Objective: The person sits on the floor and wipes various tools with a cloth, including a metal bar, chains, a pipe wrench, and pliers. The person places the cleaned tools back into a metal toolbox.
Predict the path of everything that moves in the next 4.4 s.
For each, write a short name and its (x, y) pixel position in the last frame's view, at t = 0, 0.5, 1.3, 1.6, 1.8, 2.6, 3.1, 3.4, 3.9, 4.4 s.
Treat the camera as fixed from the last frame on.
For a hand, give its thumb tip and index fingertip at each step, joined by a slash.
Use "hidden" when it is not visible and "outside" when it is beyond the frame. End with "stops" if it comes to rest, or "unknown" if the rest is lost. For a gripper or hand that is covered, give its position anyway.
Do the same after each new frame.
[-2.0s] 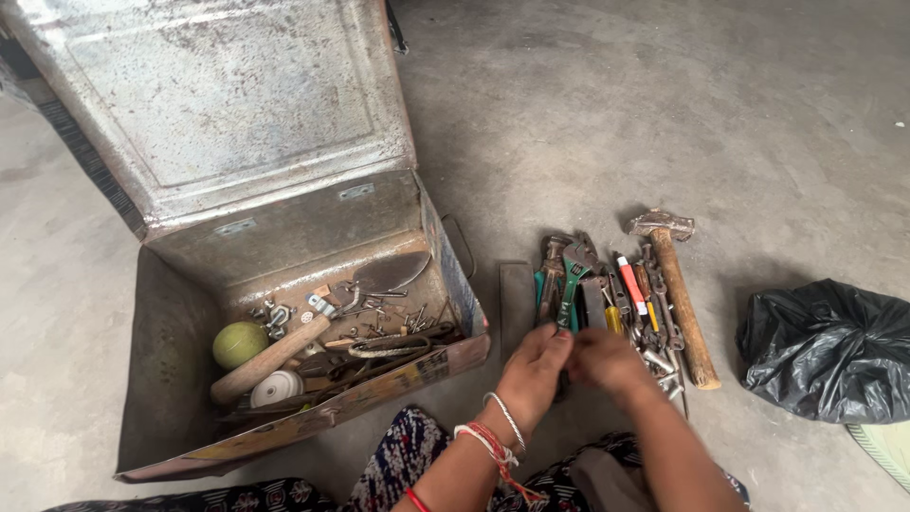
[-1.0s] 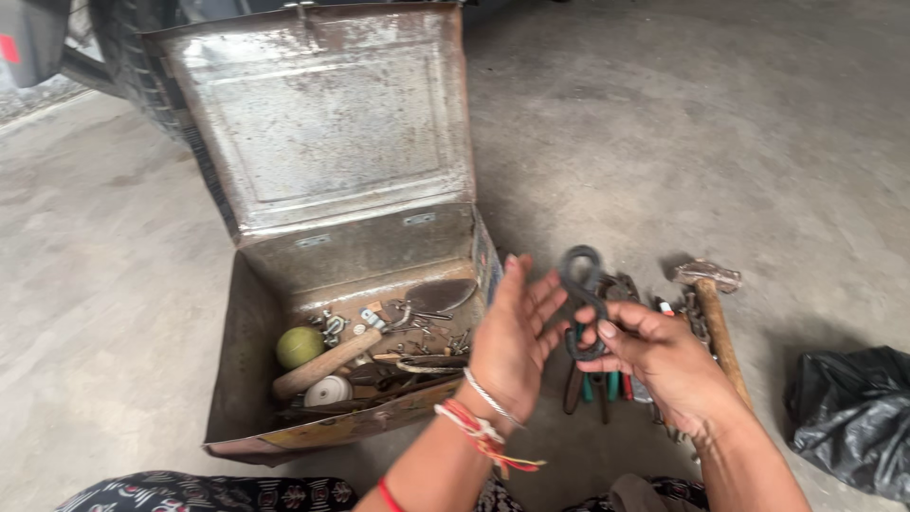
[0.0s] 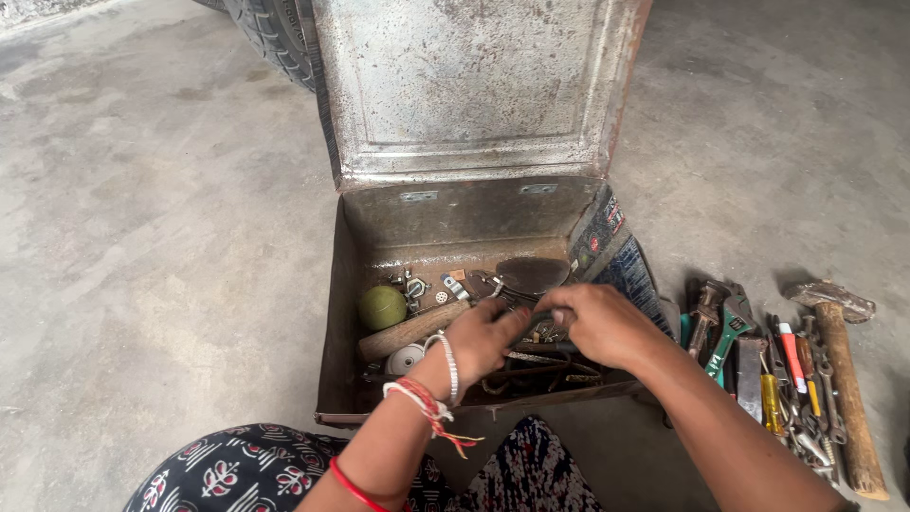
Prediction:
black metal S-hook: (542, 319) (525, 339) (513, 345) stops
flat grey rectangular bar: (679, 333) (679, 333) (679, 333) (679, 333) (679, 333) (664, 337) (698, 341) (816, 375) (806, 290) (419, 241)
left hand: (527, 312)/(509, 310) (541, 351)/(504, 343) (732, 386)/(751, 356) (769, 404)/(714, 374) (727, 375)/(670, 361) (687, 389)/(639, 378) (715, 425)/(652, 388) (822, 470)/(742, 384) (748, 418)/(707, 297) (365, 229)/(402, 227)
right hand: (554, 315)/(541, 311) (545, 353)/(531, 346) (754, 289)/(748, 268) (713, 328)/(709, 309) (683, 323)/(685, 295) (648, 301)/(673, 276) (718, 291)/(739, 287) (840, 329)/(865, 319) (825, 255)/(879, 226) (411, 220)/(429, 196)

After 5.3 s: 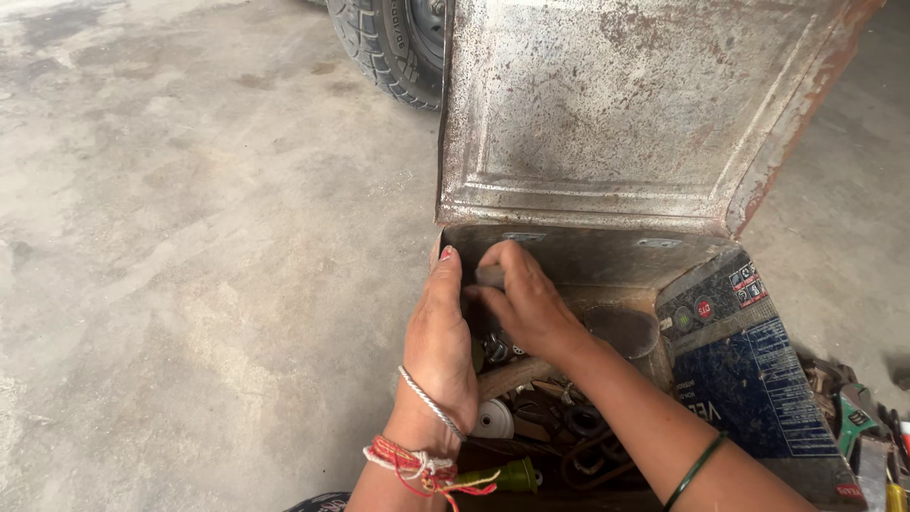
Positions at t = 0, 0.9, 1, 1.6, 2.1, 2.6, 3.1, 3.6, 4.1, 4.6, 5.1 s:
flat grey rectangular bar: (481, 284) (454, 270) (454, 269) (443, 289) stops
rusty pipe wrench with red handle: (815, 402) (815, 402) (815, 402) (815, 402) (815, 402) (815, 402) (817, 421) (843, 432) (857, 437) outside outside
left hand: (446, 257)/(459, 247) (486, 288)/(490, 275) (487, 285)/(486, 273) (557, 313)/(508, 261) outside/(886, 444) outside (833, 499)/(781, 490) (850, 483)/outside outside outside outside
right hand: (478, 287)/(492, 263) (477, 270)/(485, 247) (476, 271)/(482, 248) (546, 316)/(535, 271) outside/(896, 451) outside (906, 506)/(892, 496) (909, 483)/(879, 468) (895, 471)/(858, 465) outside/(903, 468) outside

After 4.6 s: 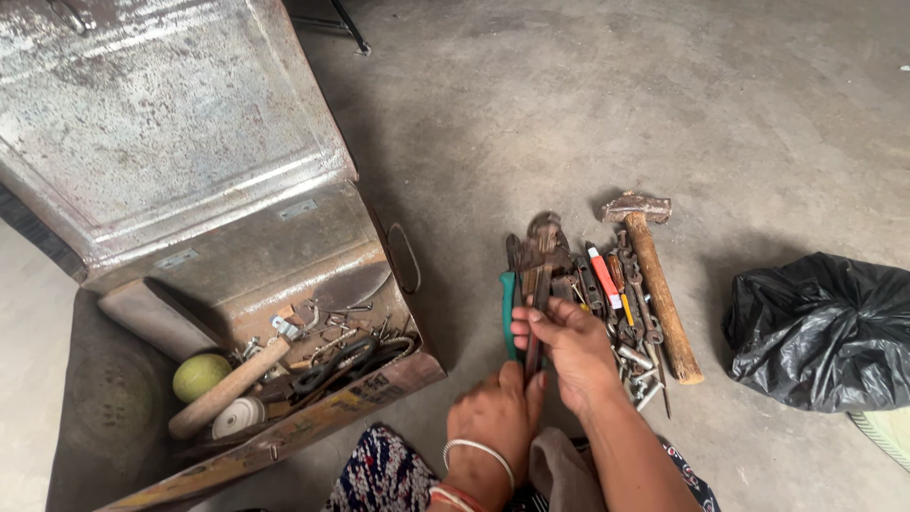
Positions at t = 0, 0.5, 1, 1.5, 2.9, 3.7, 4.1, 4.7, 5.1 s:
rusty pipe wrench with red handle: (540, 284) (552, 323) (482, 444) (439, 488) outside outside outside outside outside
grey-brown cloth: (560, 472) (560, 472) (560, 472) outside outside outside outside (149, 472) outside
left hand: (543, 380)/(515, 391) (397, 319)/(506, 292) (318, 408)/(441, 394) (245, 464)/(345, 454) outside outside outside outside outside
right hand: (530, 316)/(521, 306) (586, 410)/(550, 393) outside/(617, 480) outside outside outside outside outside outside

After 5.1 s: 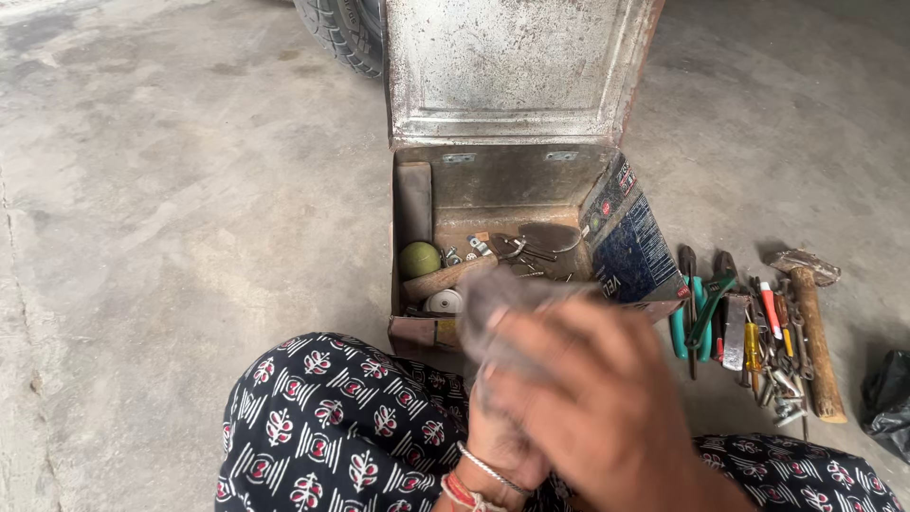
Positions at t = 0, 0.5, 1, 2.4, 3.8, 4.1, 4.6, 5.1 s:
rusty pipe wrench with red handle: (562, 393) (552, 387) (542, 381) (521, 360) (627, 336) (627, 332) (686, 406) (678, 324)
grey-brown cloth: (512, 316) (534, 338) (558, 328) (612, 343) (709, 457) (731, 459) (877, 406) (552, 352)
left hand: (504, 343)/(545, 322) (493, 349)/(546, 317) (527, 341)/(538, 308) (452, 336)/(492, 293) (538, 252)/(582, 226) (537, 263)/(576, 230) (565, 317)/(678, 346) (516, 337)/(555, 301)
right hand: (497, 381)/(491, 353) (521, 392)/(533, 322) (549, 355)/(533, 310) (609, 380)/(592, 291) (694, 465)/(669, 427) (723, 471)/(692, 419) (843, 401)/(789, 339) (508, 419)/(530, 330)

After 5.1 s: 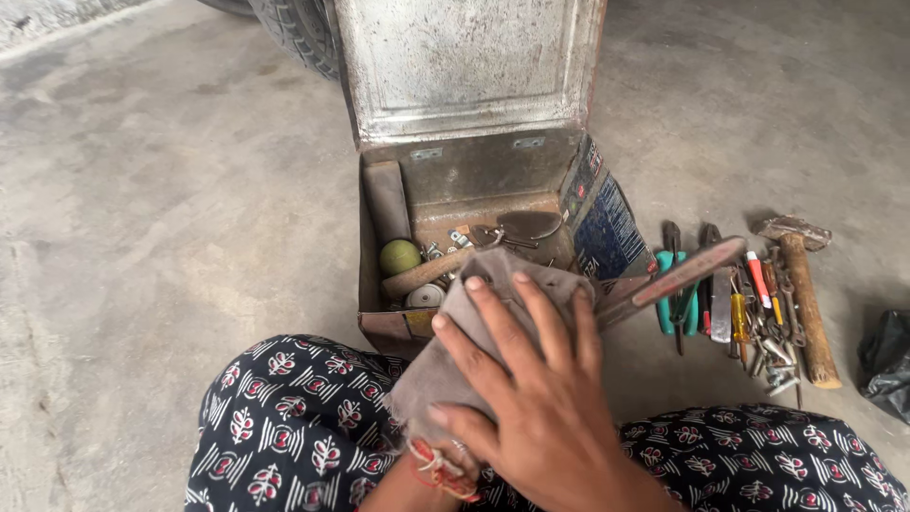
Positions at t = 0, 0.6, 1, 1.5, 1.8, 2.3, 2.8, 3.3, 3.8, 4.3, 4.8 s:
rusty pipe wrench with red handle: (626, 299) (602, 284) (638, 284) (528, 353) (559, 354) (643, 294) (639, 296) (546, 356) (711, 357) (488, 384) (477, 365)
grey-brown cloth: (476, 334) (479, 327) (502, 298) (597, 284) (722, 266) (534, 303) (511, 322) (641, 309) (537, 378) (560, 404) (545, 342)
left hand: (468, 324)/(510, 286) (445, 300)/(483, 286) (461, 317)/(513, 312) (465, 328)/(521, 320) (478, 330)/(544, 319) (472, 341)/(511, 328) (452, 341)/(507, 320) (482, 327)/(545, 316) (467, 332)/(520, 331) (458, 315)/(494, 335) (442, 320)/(509, 314)
right hand: (439, 402)/(450, 314) (485, 396)/(471, 345) (473, 374)/(482, 304) (568, 323)/(582, 273) (701, 273)/(734, 241) (486, 390)/(491, 327) (486, 403)/(480, 343) (646, 326)/(651, 278) (526, 420)/(527, 307) (546, 421)/(536, 340) (530, 406)/(502, 370)

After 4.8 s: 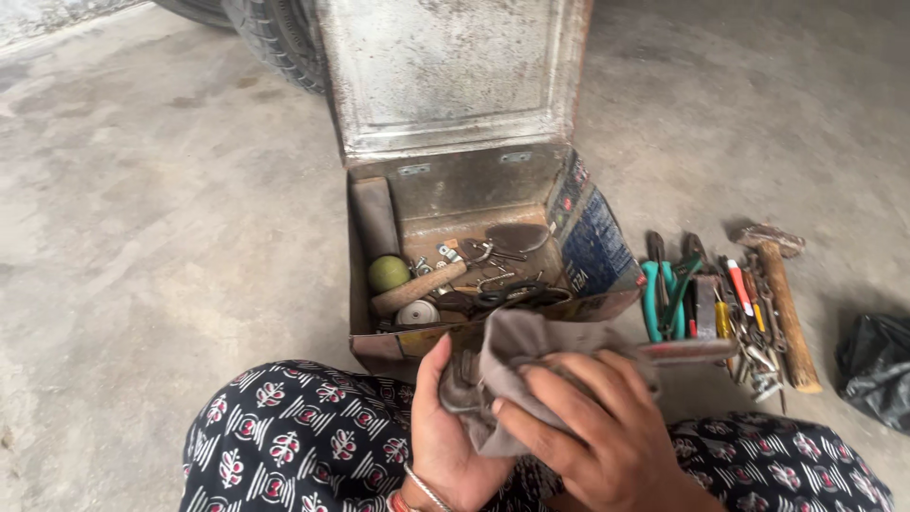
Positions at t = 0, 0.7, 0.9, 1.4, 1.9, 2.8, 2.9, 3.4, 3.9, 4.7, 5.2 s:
rusty pipe wrench with red handle: (476, 384) (505, 366) (449, 371) (573, 320) (506, 359) (572, 308) (591, 313) (491, 373) (477, 381) (507, 377) (491, 384)
grey-brown cloth: (547, 363) (660, 362) (481, 375) (451, 320) (641, 295) (468, 373) (467, 355) (565, 340) (537, 367) (554, 380) (543, 393)
left hand: (439, 339)/(507, 331) (394, 340)/(470, 285) (412, 344)/(482, 304) (404, 345)/(471, 313) (405, 346)/(497, 306) (399, 357)/(474, 325) (405, 347)/(447, 324) (410, 343)/(500, 309) (420, 341)/(499, 323) (486, 346)/(491, 350) (487, 356)/(493, 355)
right hand: (533, 428)/(505, 393) (711, 380)/(702, 304) (537, 393)/(516, 313) (390, 378)/(395, 340) (634, 310)/(635, 278) (424, 469)/(416, 404) (430, 417)/(430, 359) (553, 428)/(531, 361) (549, 454)/(526, 381) (581, 403)/(548, 351) (564, 415)/(549, 370)

